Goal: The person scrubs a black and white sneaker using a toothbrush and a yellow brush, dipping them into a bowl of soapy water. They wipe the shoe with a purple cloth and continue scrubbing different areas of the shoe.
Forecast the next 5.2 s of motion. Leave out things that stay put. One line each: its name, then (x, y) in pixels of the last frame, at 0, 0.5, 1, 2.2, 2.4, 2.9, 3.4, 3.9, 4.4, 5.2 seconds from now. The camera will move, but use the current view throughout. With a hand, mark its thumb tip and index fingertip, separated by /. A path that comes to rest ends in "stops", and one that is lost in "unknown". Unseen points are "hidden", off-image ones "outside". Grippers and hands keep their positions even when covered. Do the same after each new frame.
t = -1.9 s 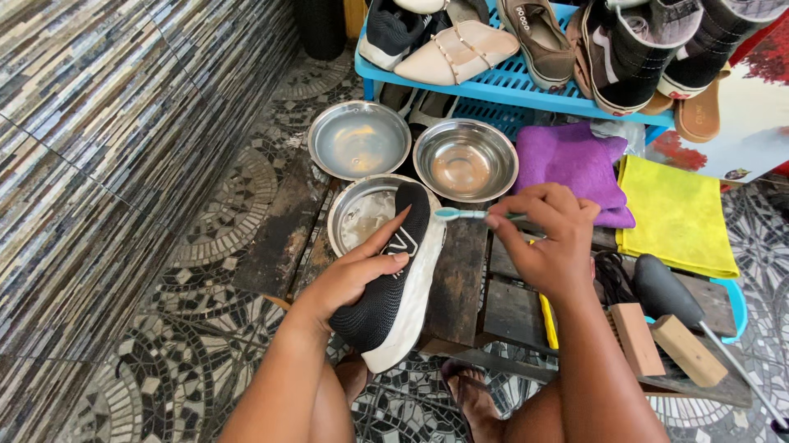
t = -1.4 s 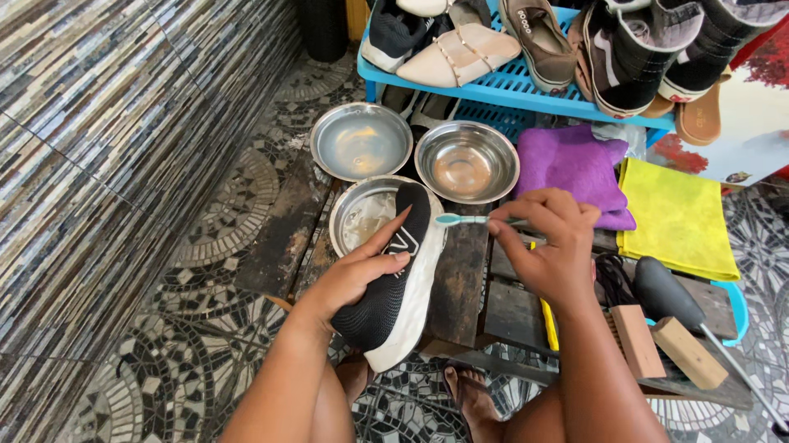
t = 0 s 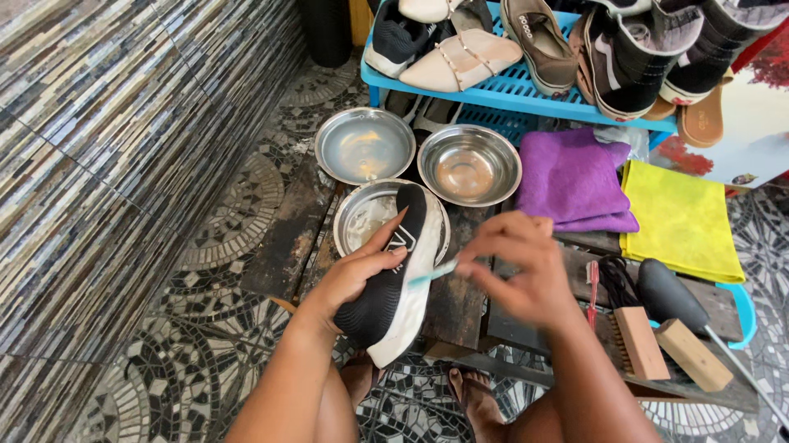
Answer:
teal and white toothbrush: (448, 267) (466, 243) (464, 235) (485, 224) (476, 247) (481, 235) (489, 221) (478, 234) (472, 257) (475, 248)
left hand: (392, 253)/(400, 214) (382, 249)/(388, 217) (396, 252)/(402, 216) (410, 272)/(416, 220) (410, 272)/(418, 219) (415, 273)/(422, 222) (417, 274)/(424, 223) (413, 267)/(421, 218) (409, 262)/(417, 218) (399, 260)/(408, 221)
right hand: (456, 265)/(459, 261) (477, 244)/(480, 239) (475, 240)/(476, 237) (496, 227)/(503, 222) (483, 249)/(490, 242) (493, 239)/(499, 233) (500, 224)/(504, 220) (492, 235)/(496, 232) (480, 259)/(485, 255) (483, 249)/(488, 242)

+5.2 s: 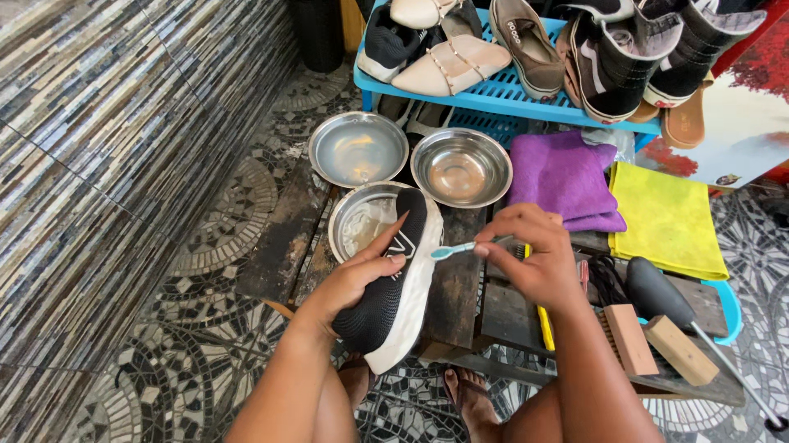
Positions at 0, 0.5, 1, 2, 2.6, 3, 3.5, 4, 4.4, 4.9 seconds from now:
teal and white toothbrush: (467, 247) (452, 266) (451, 263) (458, 253) (456, 256) (478, 223) (467, 240) (468, 241) (465, 251) (454, 253)
left hand: (393, 261)/(402, 223) (393, 256)/(402, 215) (393, 258)/(398, 211) (401, 261)/(405, 212) (406, 264)/(411, 213) (405, 263)/(409, 213) (408, 267)/(413, 218) (402, 263)/(408, 218) (390, 258)/(398, 218) (392, 255)/(399, 217)
right hand: (475, 249)/(480, 242) (460, 265)/(460, 262) (462, 264)/(469, 258) (470, 251)/(472, 247) (467, 257)/(470, 252) (489, 226)/(494, 222) (479, 242)/(482, 240) (477, 247)/(482, 240) (473, 253)/(478, 247) (462, 253)/(463, 250)

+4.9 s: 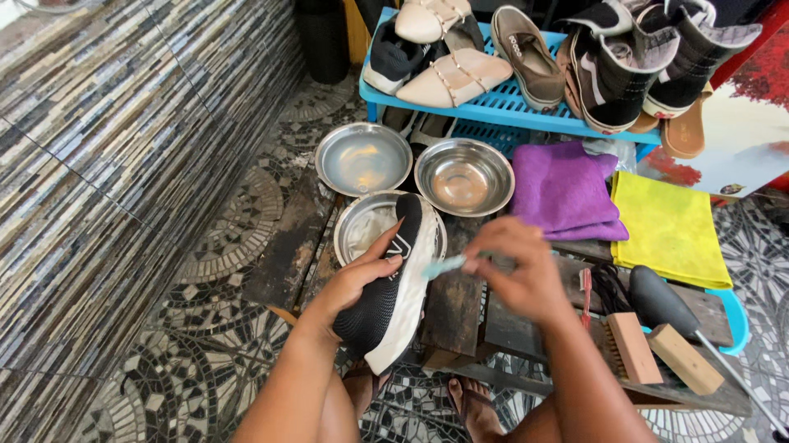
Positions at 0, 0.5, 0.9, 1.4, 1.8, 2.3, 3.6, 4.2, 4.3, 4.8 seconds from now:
black and white sneaker: (391, 285) (387, 284) (394, 289) (396, 293) (399, 299) (401, 299) (396, 295) stops
teal and white toothbrush: (457, 261) (462, 241) (462, 248) (475, 230) (469, 251) (477, 232) (463, 269) (460, 266) (457, 265) (450, 272)
left hand: (396, 262)/(404, 225) (393, 262)/(401, 223) (397, 263)/(401, 220) (408, 273)/(412, 223) (409, 279)/(414, 227) (415, 286)/(420, 233) (405, 269)/(411, 226) stops
right hand: (465, 260)/(466, 257) (470, 247)/(473, 241) (475, 250)/(479, 245) (485, 235)/(490, 231) (476, 253)/(483, 249) (484, 236)/(492, 233) (467, 267)/(476, 262) (467, 266)/(473, 265) (467, 263)/(472, 261) (461, 270)/(466, 268)

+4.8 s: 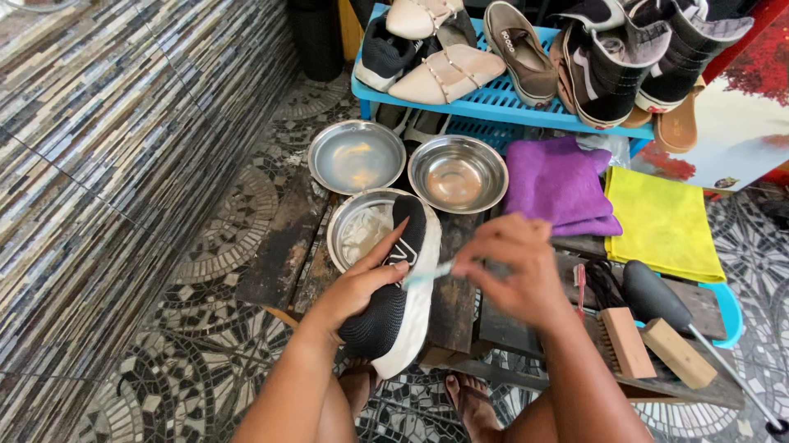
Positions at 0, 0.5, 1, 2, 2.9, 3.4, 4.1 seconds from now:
teal and white toothbrush: (443, 269) (464, 239) (444, 273) (445, 276) (467, 238) (448, 261) (467, 235)
left hand: (401, 266)/(405, 221) (394, 264)/(398, 222) (389, 261)/(394, 222) (384, 265)/(389, 223) (390, 256)/(396, 219) (386, 256)/(391, 220) (399, 269)/(401, 217)
right hand: (453, 267)/(458, 265) (473, 241)/(481, 236) (452, 272)/(459, 266) (469, 265)/(456, 279) (484, 241)/(478, 235) (458, 262)/(455, 262) (480, 240)/(480, 233)

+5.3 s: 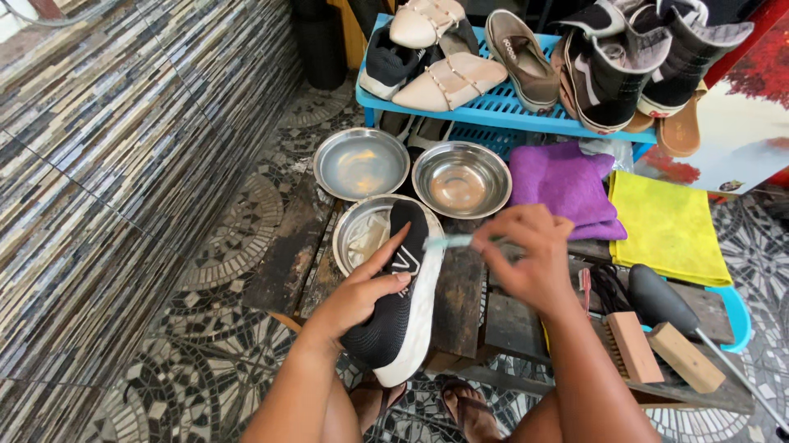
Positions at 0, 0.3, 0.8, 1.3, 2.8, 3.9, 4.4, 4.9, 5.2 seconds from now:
teal and white toothbrush: (464, 240) (465, 232) (468, 231) (465, 251) (475, 241) (460, 268) (470, 244) (479, 230) (481, 235)
right hand: (476, 244)/(479, 240) (477, 239)/(479, 232) (480, 236)/(484, 232) (478, 256)/(481, 249) (484, 245)/(488, 241) (466, 269)/(473, 263) (475, 244)/(479, 240) (486, 232)/(490, 225) (488, 236)/(491, 231)

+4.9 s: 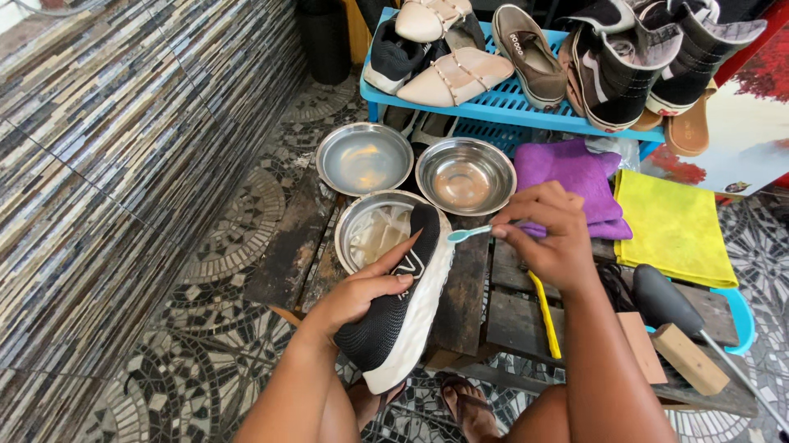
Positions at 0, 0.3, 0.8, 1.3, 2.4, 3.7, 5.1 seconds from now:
teal and white toothbrush: (483, 229) (485, 233) (478, 245) (468, 257) (476, 231) (459, 260) (456, 254)
left hand: (403, 278)/(415, 236) (400, 279)/(411, 237) (401, 279)/(411, 234) (404, 282)/(412, 233) (406, 279)/(409, 224) (393, 271)/(397, 226) (396, 269)/(400, 224)
right hand: (491, 230)/(495, 224) (492, 235)/(495, 229) (486, 247)/(488, 242) (474, 260)/(479, 252) (486, 236)/(489, 231) (465, 264)/(469, 256) (468, 259)/(471, 251)

